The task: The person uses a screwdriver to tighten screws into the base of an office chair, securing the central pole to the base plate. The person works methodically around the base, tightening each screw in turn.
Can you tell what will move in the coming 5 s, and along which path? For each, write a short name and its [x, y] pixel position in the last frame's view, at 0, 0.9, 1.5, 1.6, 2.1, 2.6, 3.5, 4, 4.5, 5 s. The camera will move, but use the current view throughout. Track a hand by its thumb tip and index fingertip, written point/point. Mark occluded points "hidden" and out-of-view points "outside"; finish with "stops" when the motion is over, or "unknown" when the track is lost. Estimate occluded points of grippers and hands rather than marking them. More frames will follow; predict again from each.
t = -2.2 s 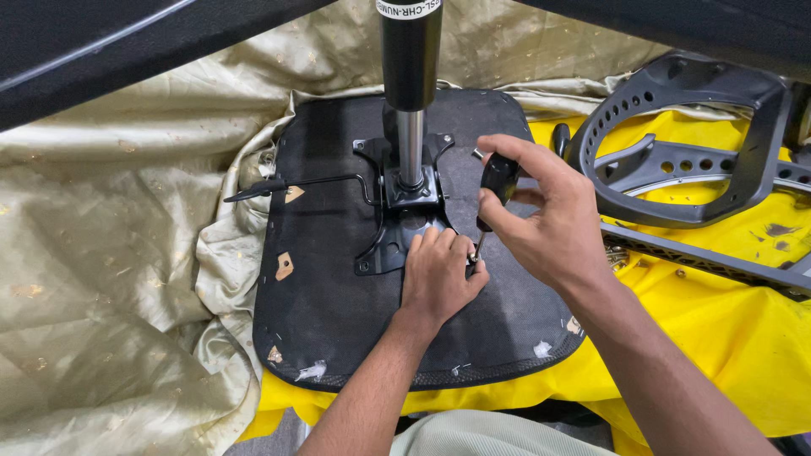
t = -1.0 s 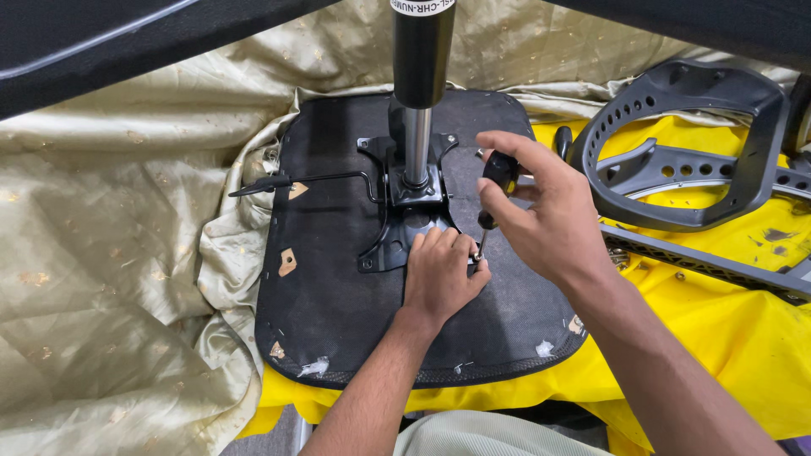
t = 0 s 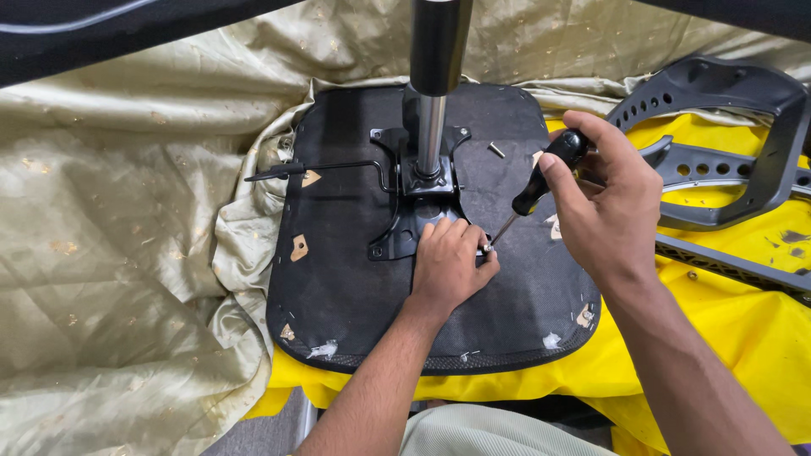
black-handled screwdriver: [533, 191] [535, 199] [543, 197] [547, 197] [547, 197] [534, 203] [543, 209] [550, 209] [565, 208] [547, 206]
right hand: [545, 159]/[566, 118] [550, 169]/[571, 130] [566, 162]/[587, 128] [571, 160]/[593, 128] [575, 160]/[596, 129] [547, 177]/[563, 141] [546, 184]/[576, 161] [556, 182]/[600, 162] [587, 177]/[629, 172] [554, 184]/[572, 148]

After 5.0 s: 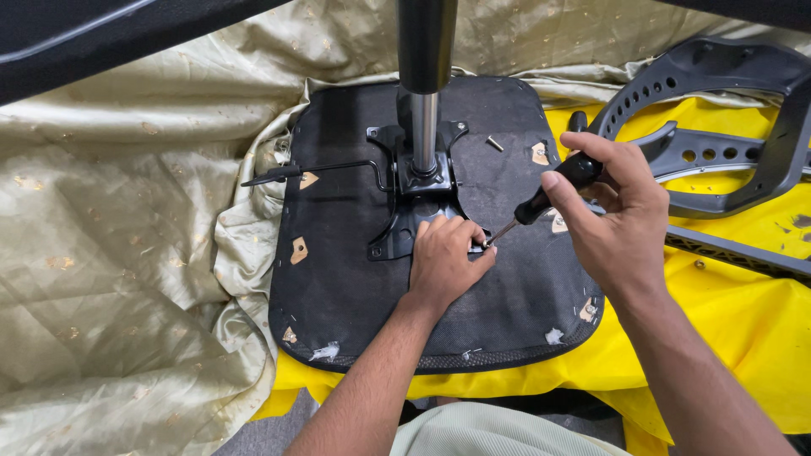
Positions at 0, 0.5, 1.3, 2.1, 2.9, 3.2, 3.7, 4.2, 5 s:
black-handled screwdriver: [541, 203] [529, 201] [514, 196] [513, 200] [513, 204] [524, 208] [530, 208] [542, 195] [553, 199]
right hand: [548, 180]/[565, 142] [517, 194]/[538, 135] [508, 193]/[521, 135] [506, 195]/[520, 138] [504, 189]/[524, 136] [511, 187]/[534, 143] [528, 178]/[544, 140] [545, 172]/[574, 126] [573, 170]/[603, 127]

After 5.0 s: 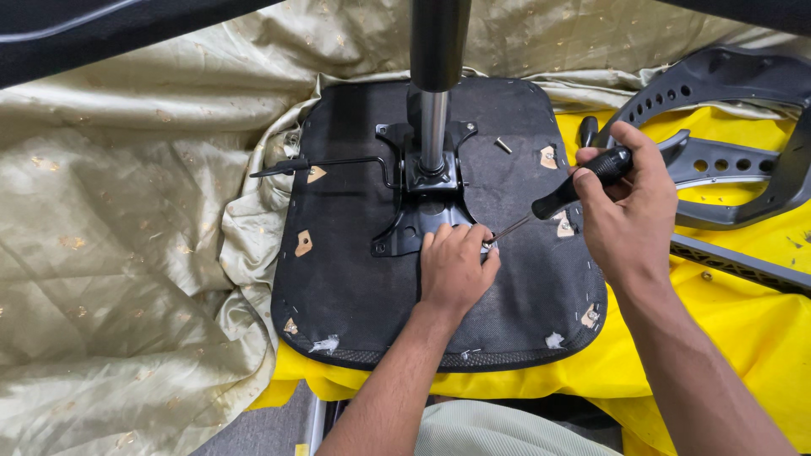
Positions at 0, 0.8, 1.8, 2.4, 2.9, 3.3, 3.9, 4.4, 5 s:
black-handled screwdriver: [560, 198] [578, 206] [575, 199] [570, 217] [580, 205] [578, 206] [577, 206] [569, 202] [556, 206]
right hand: [581, 170]/[612, 128] [613, 176]/[643, 152] [601, 167]/[632, 136] [583, 187]/[608, 156] [603, 172]/[628, 145] [601, 174]/[627, 148] [603, 173]/[631, 143] [592, 172]/[623, 141] [575, 178]/[608, 146]

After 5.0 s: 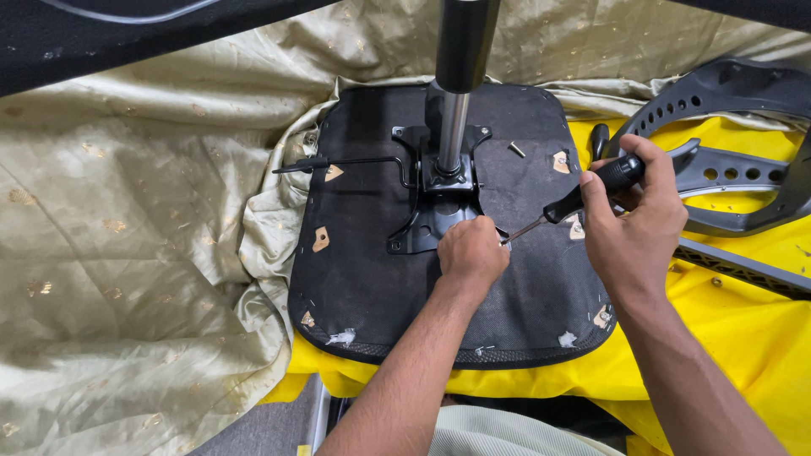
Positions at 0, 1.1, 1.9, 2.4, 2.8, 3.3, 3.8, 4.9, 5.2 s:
black-handled screwdriver: [570, 203] [551, 183] [553, 190] [545, 188] [552, 199] [540, 187] [557, 181] [521, 171] [522, 172]
left hand: [497, 248]/[490, 248] [500, 246]/[498, 236] [496, 248]/[492, 241] [516, 261]/[490, 243] [512, 248]/[496, 242] [510, 251]/[496, 247] stops
right hand: [589, 175]/[624, 143] [556, 162]/[594, 106] [563, 177]/[579, 125] [550, 171]/[569, 122] [566, 186]/[566, 145] [534, 155]/[560, 115] [569, 130]/[577, 110] [522, 134]/[516, 98] [512, 125]/[512, 109]

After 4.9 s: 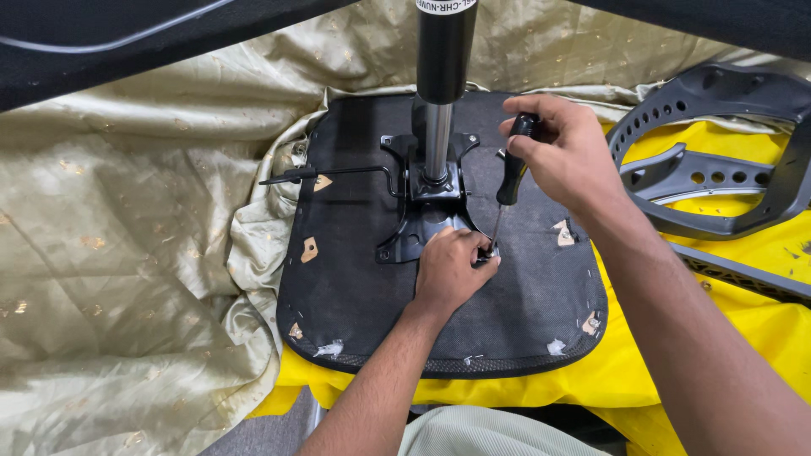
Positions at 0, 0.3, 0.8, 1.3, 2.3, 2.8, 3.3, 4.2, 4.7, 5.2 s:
right hand: [510, 143]/[504, 107] [500, 134]/[500, 118] [512, 132]/[526, 116] [514, 144]/[504, 111] [505, 148]/[513, 101] [519, 146]/[535, 93] [506, 153]/[518, 111] [503, 163]/[501, 106] [492, 164]/[497, 118] [534, 147]/[530, 103]

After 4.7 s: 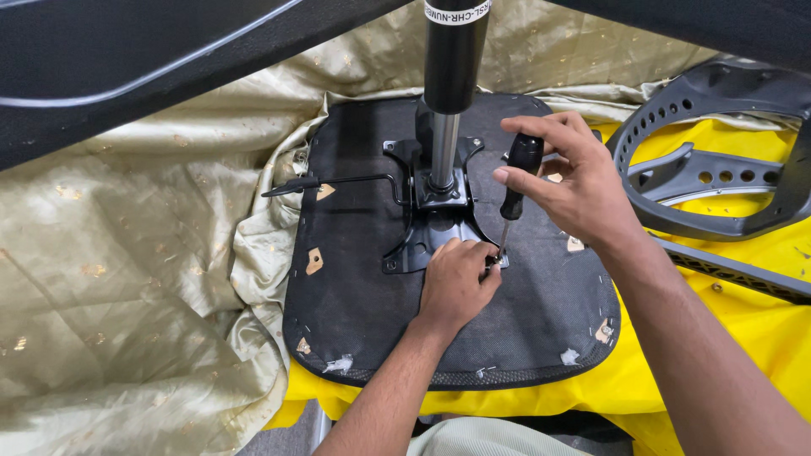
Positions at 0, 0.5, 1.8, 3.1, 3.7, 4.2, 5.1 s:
black-handled screwdriver: [514, 195] [530, 190] [510, 185] [493, 188] [505, 182] stops
left hand: [497, 267]/[494, 259] [507, 263]/[491, 256] [510, 262]/[491, 256] [514, 259]/[493, 264] [507, 256]/[495, 260] stops
right hand: [498, 176]/[503, 129] [540, 157]/[535, 112] [498, 166]/[508, 112] [471, 136]/[477, 105] [493, 128]/[501, 101] [496, 144]/[510, 102] [505, 143]/[520, 101]

